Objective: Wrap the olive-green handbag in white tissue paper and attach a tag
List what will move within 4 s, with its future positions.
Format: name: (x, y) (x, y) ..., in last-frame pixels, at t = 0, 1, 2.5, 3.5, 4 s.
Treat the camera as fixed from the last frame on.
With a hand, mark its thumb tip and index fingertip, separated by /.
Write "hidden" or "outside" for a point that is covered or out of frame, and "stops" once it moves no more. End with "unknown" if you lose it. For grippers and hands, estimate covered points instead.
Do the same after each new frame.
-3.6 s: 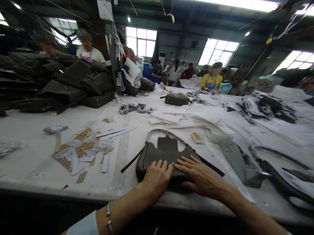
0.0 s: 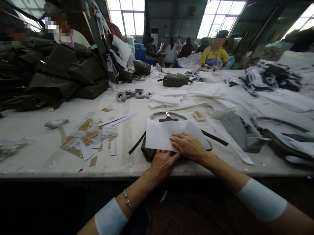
white tissue paper sheet: (173, 134) (178, 137) (173, 136) (167, 138) (170, 134)
left hand: (173, 157)/(182, 149) (162, 141)/(169, 133) (174, 147)/(173, 147) (172, 147)/(178, 146) unknown
right hand: (174, 142)/(170, 138) (175, 153)/(169, 142) (176, 144)/(175, 145) (170, 132)/(169, 133) (169, 135)/(168, 128)

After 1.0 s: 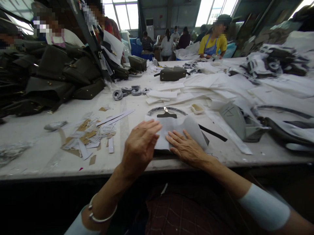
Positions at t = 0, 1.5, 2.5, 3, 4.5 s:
olive-green handbag: (169, 145) (169, 145) (169, 145) (169, 145) (166, 124)
white tissue paper sheet: (174, 133) (169, 132) (163, 134) (167, 130) (168, 130)
left hand: (155, 138)/(161, 129) (171, 143)/(170, 143) (170, 143)/(176, 142) unknown
right hand: (172, 149)/(166, 138) (173, 139)/(172, 141) (166, 129)/(165, 129) (166, 131)/(164, 125) (172, 125)/(171, 129)

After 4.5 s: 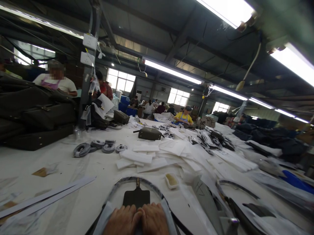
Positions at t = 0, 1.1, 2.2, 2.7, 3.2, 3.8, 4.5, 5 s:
olive-green handbag: (137, 219) outside outside outside outside outside outside outside
white tissue paper sheet: (137, 222) outside outside outside outside outside outside outside
left hand: (132, 217)/(138, 217) (129, 216)/(131, 212) outside outside outside outside outside outside
right hand: (144, 210)/(142, 217) (149, 199)/(142, 209) (141, 211)/(140, 217) (140, 213)/(140, 221) outside outside outside outside

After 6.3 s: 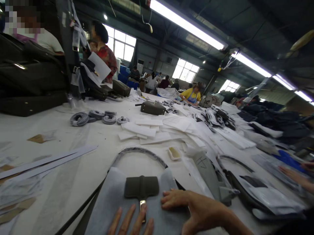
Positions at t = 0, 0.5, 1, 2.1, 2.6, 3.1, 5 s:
white rectangular foam pad: (140, 131) (139, 129) (146, 129) outside outside outside (152, 229)
right hand: outside/(164, 204) (149, 137)/(148, 130) (161, 135)/(157, 135) (147, 210)/(147, 200) (148, 211)/(149, 200) outside/(149, 208) unknown

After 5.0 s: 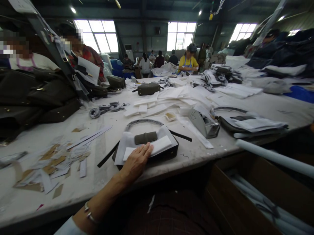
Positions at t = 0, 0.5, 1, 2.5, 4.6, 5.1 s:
olive-green handbag: (146, 148) (146, 145) (146, 147) (145, 138) hidden hidden
white tissue paper sheet: (146, 147) (146, 144) (146, 145) (144, 136) hidden hidden
white rectangular foam pad: (148, 148) (150, 147) (149, 148) (145, 139) hidden hidden
pale blue foam tube: hidden (150, 158) (145, 161) (142, 148) hidden hidden
left hand: (142, 157)/(152, 147) (143, 152)/(154, 149) (147, 155)/(154, 146) (147, 145)/(154, 138) unknown

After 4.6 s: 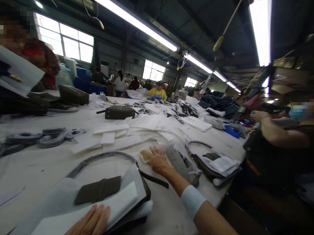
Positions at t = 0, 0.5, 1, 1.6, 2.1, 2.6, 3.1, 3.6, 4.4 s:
olive-green handbag: hidden hidden hidden (78, 221) (71, 214) (86, 219) (92, 222) (97, 230) (96, 229)
white tissue paper sheet: hidden hidden hidden (70, 213) (63, 210) (85, 212) (91, 215) (95, 225) (95, 223)
white rectangular foam pad: hidden hidden hidden (74, 215) (62, 215) (86, 222) (93, 223) (100, 234) (102, 233)
translucent plastic strip: hidden (165, 168) (176, 177) outside outside outside outside (131, 184) (128, 177)
right hand: (148, 161)/(146, 153) (162, 164)/(162, 166) (181, 181)/(179, 185) (162, 205)/(160, 206) outside/(128, 211) (150, 192)/(147, 178) outside (128, 179)/(127, 180) (126, 168)/(125, 168)

